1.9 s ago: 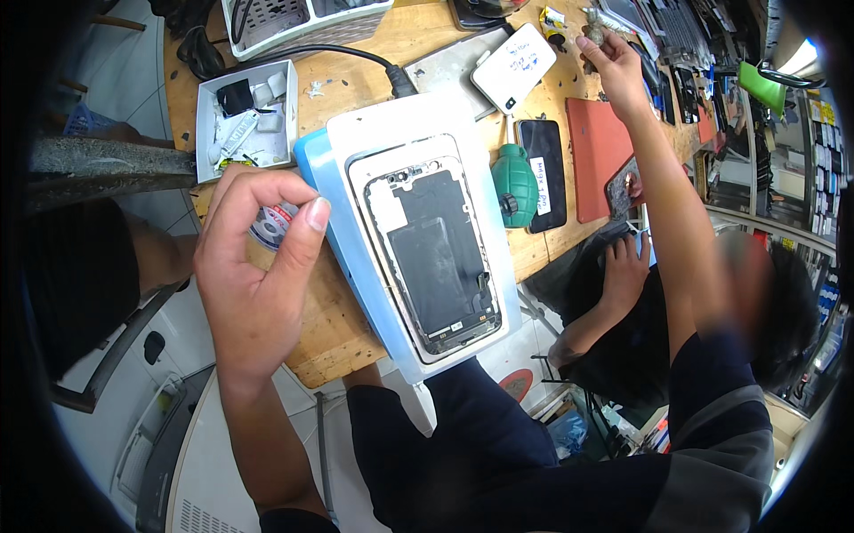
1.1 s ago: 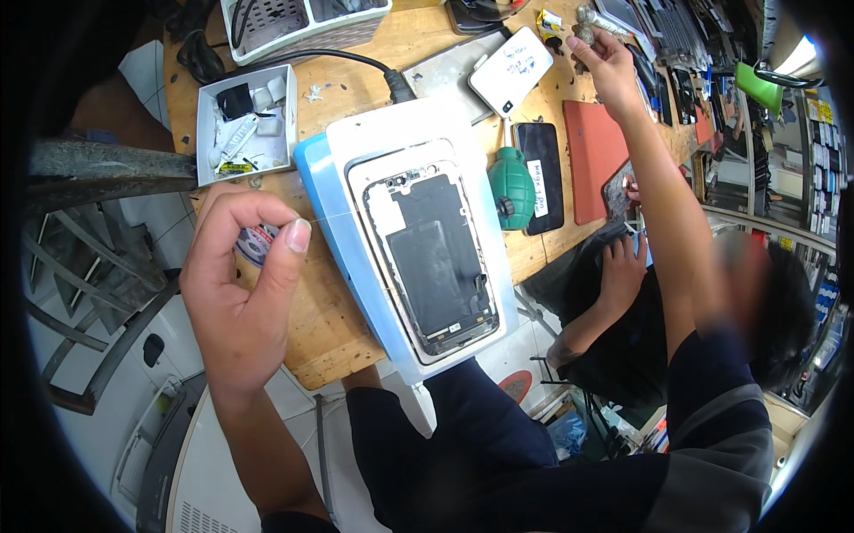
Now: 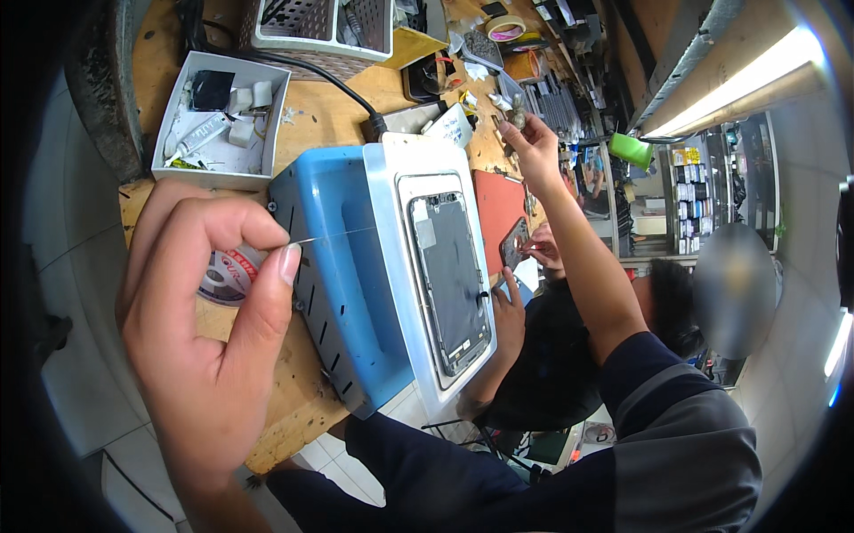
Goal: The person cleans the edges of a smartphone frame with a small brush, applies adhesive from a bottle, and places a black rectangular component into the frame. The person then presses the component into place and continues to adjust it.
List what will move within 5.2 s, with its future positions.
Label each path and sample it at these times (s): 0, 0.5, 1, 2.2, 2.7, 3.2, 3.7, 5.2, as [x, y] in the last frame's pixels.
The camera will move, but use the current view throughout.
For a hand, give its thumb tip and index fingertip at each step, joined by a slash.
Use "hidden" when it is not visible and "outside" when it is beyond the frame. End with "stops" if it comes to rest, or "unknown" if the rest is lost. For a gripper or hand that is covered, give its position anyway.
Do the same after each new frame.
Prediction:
small red and white wire spool: [229, 273] [178, 394] [233, 509] hidden hidden hidden hidden [278, 198]
wire-wrapped cylindrical handle: [515, 117] [509, 91] [470, 74] [417, 96] [383, 71] [354, 38] [444, 29] [556, 139]
left hand: [267, 255]/[256, 251] [216, 372]/[199, 364] [246, 489]/[230, 486] unknown
right hand: [501, 125]/[504, 115] [492, 104]/[496, 94] [455, 101]/[456, 79] [416, 147]/[401, 91] [388, 126]/[371, 65] [358, 86]/[346, 26] [430, 50]/[428, 27] [540, 129]/[546, 129]

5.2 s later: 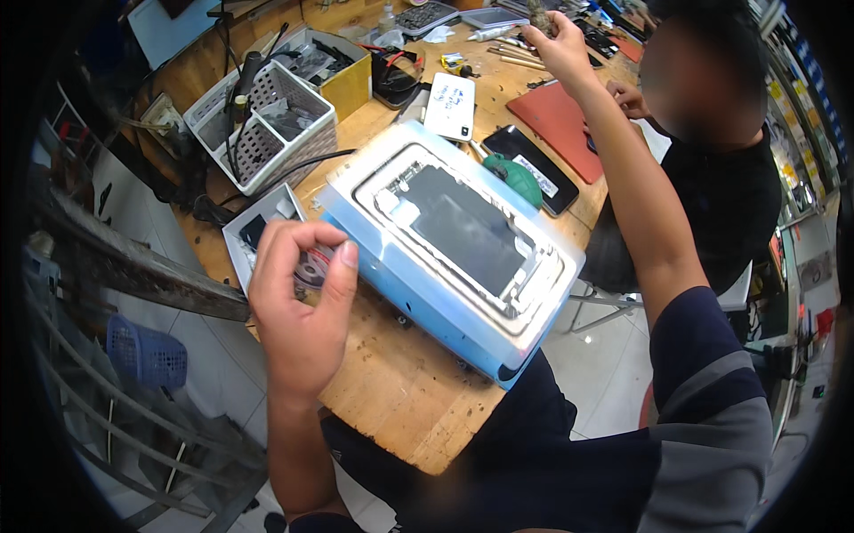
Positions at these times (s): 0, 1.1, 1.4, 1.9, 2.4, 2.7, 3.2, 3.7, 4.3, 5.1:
small red and white wire spool: [314, 268] [313, 229] [317, 231] [313, 243] [292, 269] [284, 284] [226, 344] hidden hidden hidden
wire-wrapped cylindrical handle: [540, 20] [595, 52] [595, 51] [590, 48] [575, 40] [563, 36] [564, 41] [560, 106] [460, 471] hidden
left hand: [347, 249]/[335, 243] [358, 212]/[347, 202] [360, 206]/[350, 204] [348, 219]/[339, 218] [324, 240]/[318, 239] [313, 251]/[306, 255] [232, 318]/[235, 322] [250, 364]/[247, 353] [430, 408]/[430, 388] unknown
right hand: [519, 27]/[527, 20] [578, 60]/[594, 52] [577, 56]/[592, 47] [569, 53]/[583, 43] [554, 46]/[568, 35] [545, 43]/[558, 32] [552, 53]/[567, 42] [668, 38]/[670, 6] [477, 462]/[468, 475] unknown

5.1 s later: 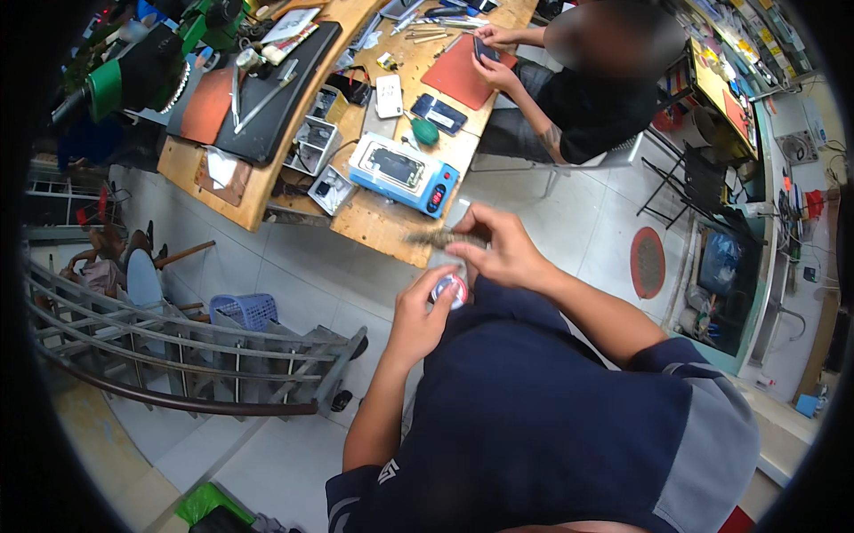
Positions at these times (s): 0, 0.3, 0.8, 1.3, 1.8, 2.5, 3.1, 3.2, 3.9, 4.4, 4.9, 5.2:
small red and white wire spool: [450, 290] [452, 297] [488, 213] [492, 222] [496, 229] [446, 244] [408, 262] [405, 257] [369, 240] [367, 200] [367, 191] [363, 188]
wire-wrapped cylindrical handle: [447, 240] [476, 317] [485, 169] [503, 189] [517, 207] [414, 141] [411, 114] [411, 112] [408, 87] [416, 64] stops
left hand: [451, 287]/[450, 270] [455, 279]/[457, 268] [483, 209]/[479, 201] [495, 208]/[496, 206] [501, 223]/[499, 217] [442, 244]/[431, 244] [393, 261]/[389, 263] [392, 256]/[388, 257] [359, 240]/[355, 237] [363, 198]/[361, 192] [362, 189]/[362, 182] [357, 186]/[359, 179]
right hand: [454, 263]/[459, 248] [487, 306]/[482, 294] [497, 184]/[495, 171] [510, 183]/[505, 173] [519, 208]/[506, 200] [422, 150]/[405, 136] [385, 106]/[378, 92] [385, 103]/[379, 91] [407, 101]/[400, 92] [413, 76]/[410, 70] stops

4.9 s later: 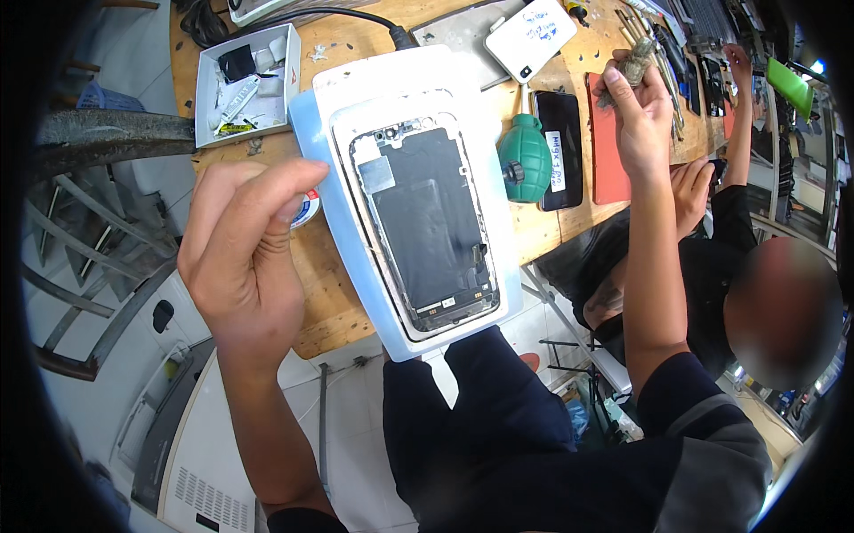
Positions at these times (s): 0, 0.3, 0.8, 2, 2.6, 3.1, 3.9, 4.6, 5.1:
small red and white wire spool: [302, 205] [297, 188] [290, 166] [277, 132] [259, 199] [201, 237] [276, 157] [276, 107] [286, 79]
wire-wrapped cylindrical handle: [634, 67] [628, 67] [620, 73] [611, 76] [612, 66] [587, 57] [620, 80] [612, 92] [608, 92]
left hand: [295, 184]/[313, 163] [289, 165]/[311, 149] [285, 144]/[307, 127] [275, 105]/[295, 89] [248, 175]/[264, 159] [186, 215]/[199, 200] [274, 137]/[287, 120] [281, 84]/[295, 64] [286, 52]/[307, 37]
right hand: [609, 70]/[610, 57] [605, 69]/[607, 56] [596, 77]/[598, 62] [584, 82]/[588, 65] [585, 74]/[589, 55] [557, 75]/[561, 47] [598, 87]/[597, 73] [586, 101]/[588, 82] [582, 104]/[583, 84]

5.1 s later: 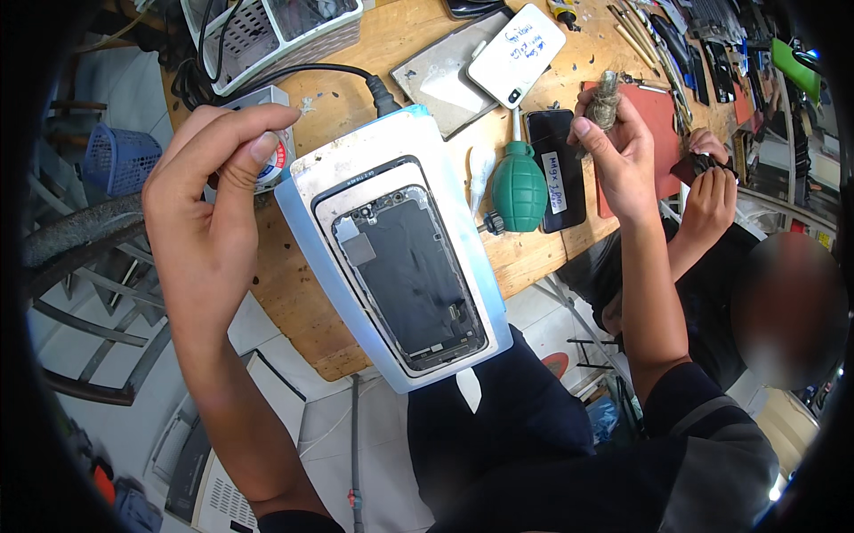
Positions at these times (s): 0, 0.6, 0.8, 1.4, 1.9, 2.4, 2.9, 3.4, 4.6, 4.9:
small red and white wire spool: [270, 159] [281, 120] [285, 110] [277, 96] [263, 83] [250, 74] [224, 246] [236, 333] [278, 399] [280, 387]
wire-wrapped cylindrical handle: [603, 104] [595, 109] [592, 110] [586, 112] [576, 114] [565, 114] [600, 85] [554, 64] [288, 63] [277, 26]
left hand: [264, 133]/[281, 113] [280, 94]/[305, 78] [284, 82]/[310, 69] [279, 71]/[305, 57] [268, 58]/[290, 44] [250, 48]/[266, 39] [209, 224]/[219, 218] [224, 318]/[229, 310] [264, 392]/[268, 384] [266, 378]/[267, 365]
right hand: [576, 121]/[577, 97] [567, 128]/[569, 100] [564, 131]/[566, 101] [557, 135]/[556, 107] [548, 140]/[546, 108] [537, 144]/[533, 106] [568, 107]/[571, 70] [523, 91]/[522, 53] [301, 109]/[269, 60] [277, 69]/[255, 23]

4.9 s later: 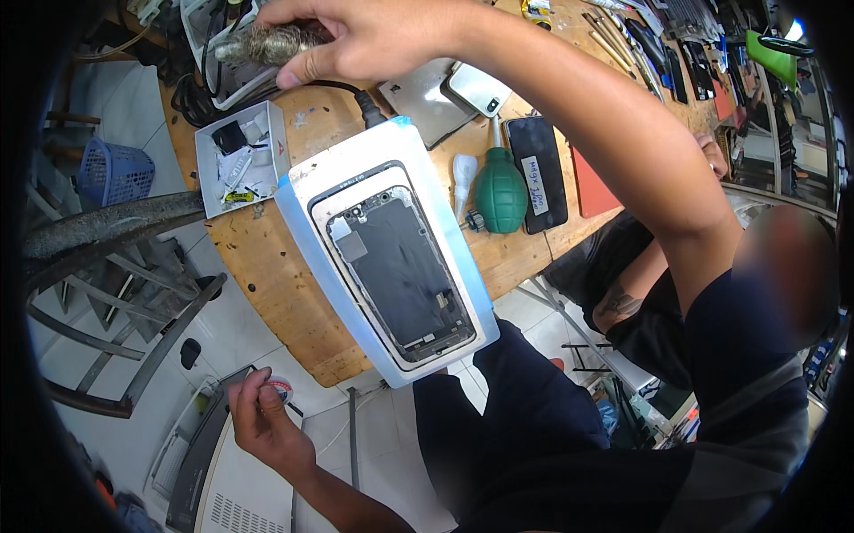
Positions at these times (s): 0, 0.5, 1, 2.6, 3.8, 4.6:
small red and white wire spool: [278, 392] [235, 390] [287, 309] [320, 305] [294, 354] [320, 378]
wire-wrapped cylindrical handle: [272, 45] [335, 72] hidden [526, 19] [493, 5] [502, 18]
left hand: [264, 383]/[265, 371] [220, 379]/[223, 370] [274, 296]/[281, 285] [313, 291]/[314, 276] [284, 344]/[284, 334] [305, 368]/[307, 360]
right hand: [273, 85]/[252, 42] [340, 115]/[317, 69] [465, 1]/outside [507, 34]/[511, 27] [470, 28]/[471, 12] [480, 45]/[474, 26]

